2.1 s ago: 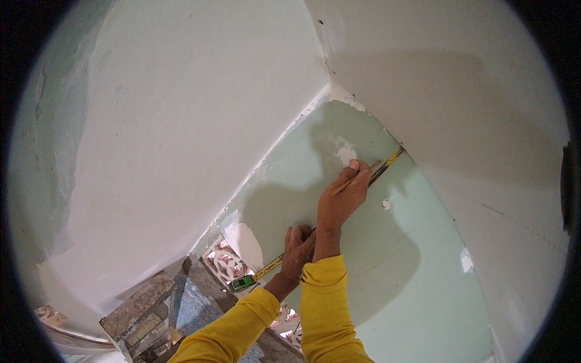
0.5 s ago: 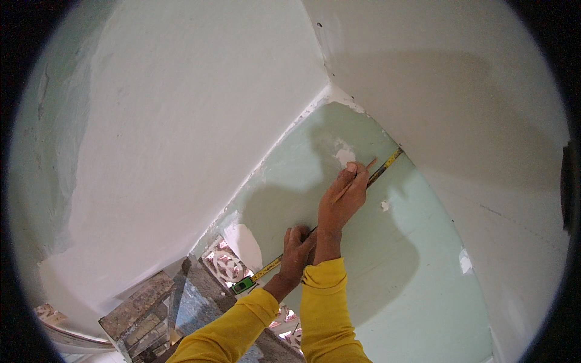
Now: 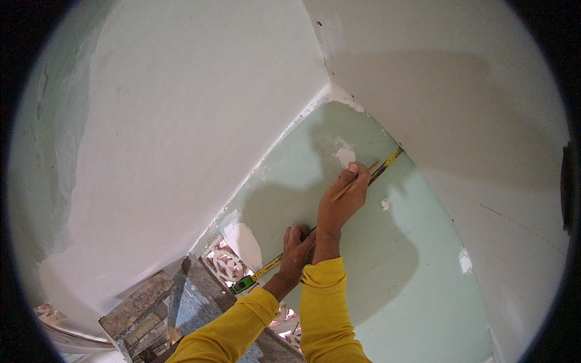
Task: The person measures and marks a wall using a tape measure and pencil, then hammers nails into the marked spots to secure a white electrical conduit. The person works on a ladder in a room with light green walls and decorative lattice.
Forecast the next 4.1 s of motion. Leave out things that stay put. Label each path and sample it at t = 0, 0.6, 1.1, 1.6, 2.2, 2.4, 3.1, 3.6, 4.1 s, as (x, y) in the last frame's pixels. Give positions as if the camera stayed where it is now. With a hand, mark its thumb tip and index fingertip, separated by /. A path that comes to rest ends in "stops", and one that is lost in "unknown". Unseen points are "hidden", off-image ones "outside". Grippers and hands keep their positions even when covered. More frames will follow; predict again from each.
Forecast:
green tape measure with yellow blade: (242, 285) (241, 283) (244, 286) (241, 284) (233, 297) (244, 352) outside outside outside
orange-brown pencil: (355, 181) (356, 182) (353, 181) (351, 271) (281, 351) (275, 360) outside outside hidden
left hand: (315, 247)/(319, 229) (315, 247)/(319, 229) (316, 247)/(318, 230) (314, 244)/(323, 225) (332, 283)/(352, 268) (363, 321)/(383, 306) (335, 346)/(334, 328) outside outside
right hand: (353, 167)/(352, 165) (356, 167)/(353, 166) (349, 169)/(348, 165) (358, 275)/(346, 252) (274, 345)/(275, 342) (258, 357)/(263, 346) outside outside outside

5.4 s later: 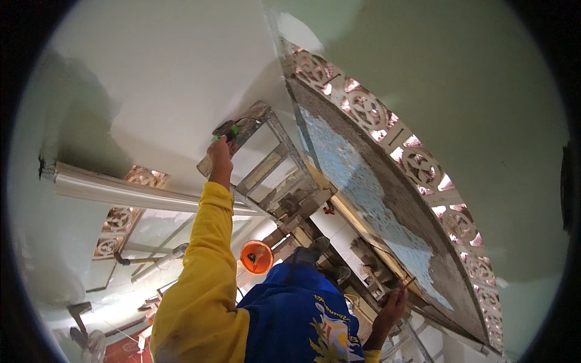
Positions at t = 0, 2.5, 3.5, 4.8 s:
green tape measure with yellow blade: (226, 132) outside hidden hidden
left hand: (223, 135)/(224, 136) (326, 215)/(323, 212) (416, 314)/(416, 309) outside/(429, 362)

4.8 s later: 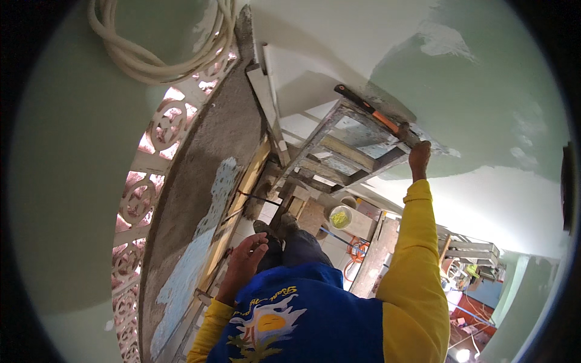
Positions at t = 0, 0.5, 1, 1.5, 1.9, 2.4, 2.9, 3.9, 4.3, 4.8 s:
claw hammer with orange and black handle: (379, 115) (379, 115) (379, 115) (379, 115) (370, 119) (377, 141) (346, 130) (303, 133) (306, 106) (320, 97)
small metal nail: hidden (290, 193) (286, 157) (262, 96) (223, 2) hidden hidden hidden hidden hidden
left hand: (265, 246)/(266, 235) (282, 192)/(289, 180) (276, 161)/(283, 149) (288, 161)/(292, 157) (247, 111)/(246, 111) unknown
right hand: (418, 141)/(420, 143) (290, 196)/(292, 194) (295, 157)/(295, 159) (335, 129)/(332, 130) (364, 117)/(366, 118) (361, 142)/(367, 137) (329, 149)/(330, 144) (297, 150)/(295, 147) (297, 126)/(302, 115) (309, 117)/(315, 107)

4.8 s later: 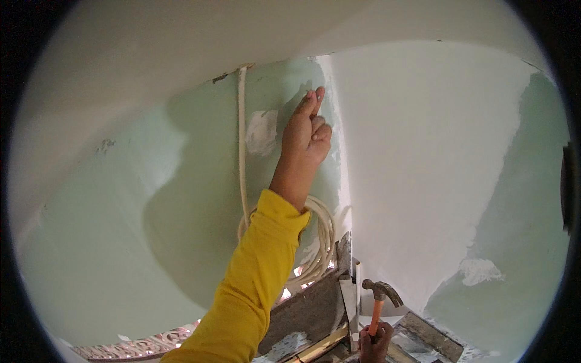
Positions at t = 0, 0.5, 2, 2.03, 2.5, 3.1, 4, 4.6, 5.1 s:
claw hammer with orange and black handle: (374, 324) (392, 315) (361, 135) (363, 133) (391, 143) (360, 134) (398, 152) (376, 146) (356, 148)
small metal nail: (314, 94) (315, 81) (316, 80) (317, 78) (317, 76) (314, 79) (314, 78) (309, 80) (300, 83)
left hand: (312, 94)/(317, 91) (305, 79)/(311, 81) (308, 78)/(312, 79) (307, 78)/(312, 79) (308, 78)/(313, 79) (305, 80)/(310, 80) (307, 77)/(309, 78) (304, 81)/(307, 81) (300, 92)/(295, 85)
right hand: (367, 332)/(375, 325) (381, 324)/(399, 312) (359, 146)/(358, 140) (359, 144)/(357, 139) (370, 143)/(364, 148) (358, 142)/(355, 150) (367, 141)/(362, 145) (366, 149)/(364, 158) (349, 156)/(347, 163)

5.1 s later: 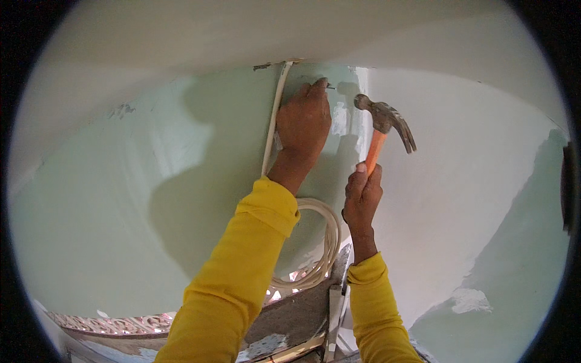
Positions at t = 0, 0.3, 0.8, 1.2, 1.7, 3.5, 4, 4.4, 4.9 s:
claw hammer with orange and black handle: (371, 159) (368, 151) (366, 148) (363, 148) (390, 169) outside outside outside (104, 358)
left hand: (328, 96)/(324, 88) (331, 94)/(327, 89) (331, 94)/(326, 89) (329, 92)/(324, 86) (328, 91)/(323, 88) outside outside outside unknown
right hand: (362, 166)/(359, 173) (356, 155)/(353, 161) (362, 157)/(360, 162) (353, 155)/(355, 161) (369, 163)/(365, 169) outside outside outside outside/(107, 361)

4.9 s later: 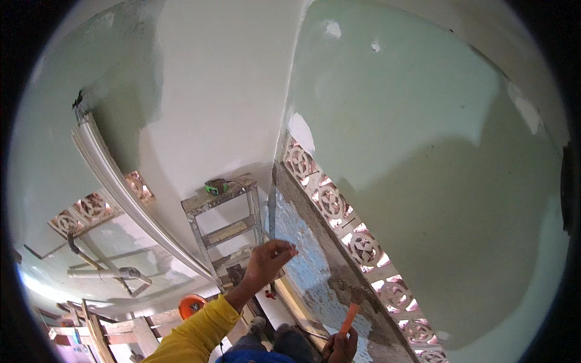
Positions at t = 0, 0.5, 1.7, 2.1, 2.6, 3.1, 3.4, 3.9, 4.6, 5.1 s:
claw hammer with orange and black handle: (347, 324) (387, 339) (359, 275) (362, 254) (373, 163) (341, 39) (322, 39) (316, 39) (298, 36) (285, 38)
small metal nail: (295, 249) (332, 116) (355, 18) (352, 17) (352, 17) (348, 18) (349, 17) (348, 16) (345, 12) (350, 17)
left hand: (293, 253)/(291, 251) (327, 120)/(325, 116) (355, 20)/(356, 18) (355, 19)/(355, 18) (355, 20)/(355, 18) (354, 20)/(355, 22) (353, 19)/(352, 19) stops
right hand: (341, 334)/(343, 326) (375, 346)/(382, 338) (345, 274)/(352, 272) (346, 261)/(358, 249) (363, 182)/(380, 154) (360, 77)/(361, 45) (343, 75)/(346, 41) (347, 75)/(348, 42) (333, 71)/(327, 35) (330, 70)/(324, 33)

